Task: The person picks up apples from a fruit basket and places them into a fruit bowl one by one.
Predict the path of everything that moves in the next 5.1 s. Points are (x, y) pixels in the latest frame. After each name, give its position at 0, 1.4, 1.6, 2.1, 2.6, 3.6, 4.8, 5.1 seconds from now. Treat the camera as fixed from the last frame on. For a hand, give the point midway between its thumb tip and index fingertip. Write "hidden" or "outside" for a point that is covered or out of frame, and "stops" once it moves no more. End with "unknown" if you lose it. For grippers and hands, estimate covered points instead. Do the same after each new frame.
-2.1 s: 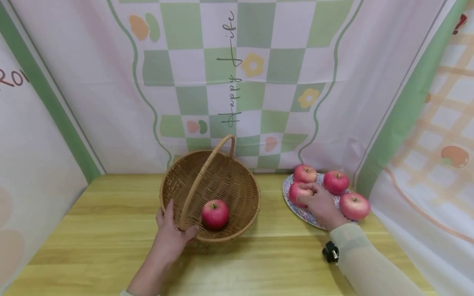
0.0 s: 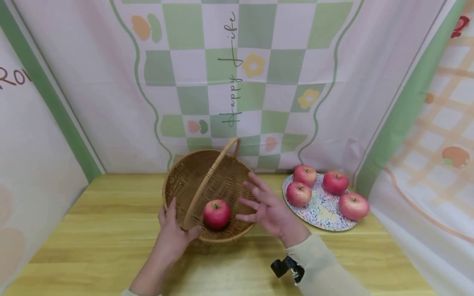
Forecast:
wicker basket with handle: (212, 196) (221, 198) (221, 198) (222, 197) (219, 197) stops
red apple: (216, 214) (220, 214) (220, 214) (221, 212) (227, 204) (242, 203) (329, 212) (334, 216)
right hand: (261, 180) (227, 208) (227, 208) (226, 208) (231, 199) (246, 199) (333, 203) (338, 207)

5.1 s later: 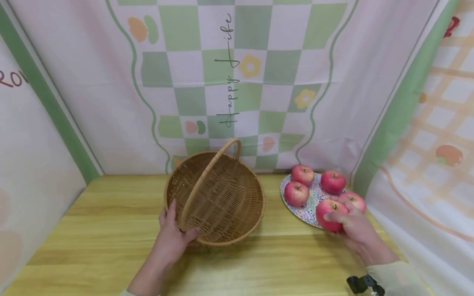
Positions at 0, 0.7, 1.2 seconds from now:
red apple: (331, 215) (324, 211) (321, 210)

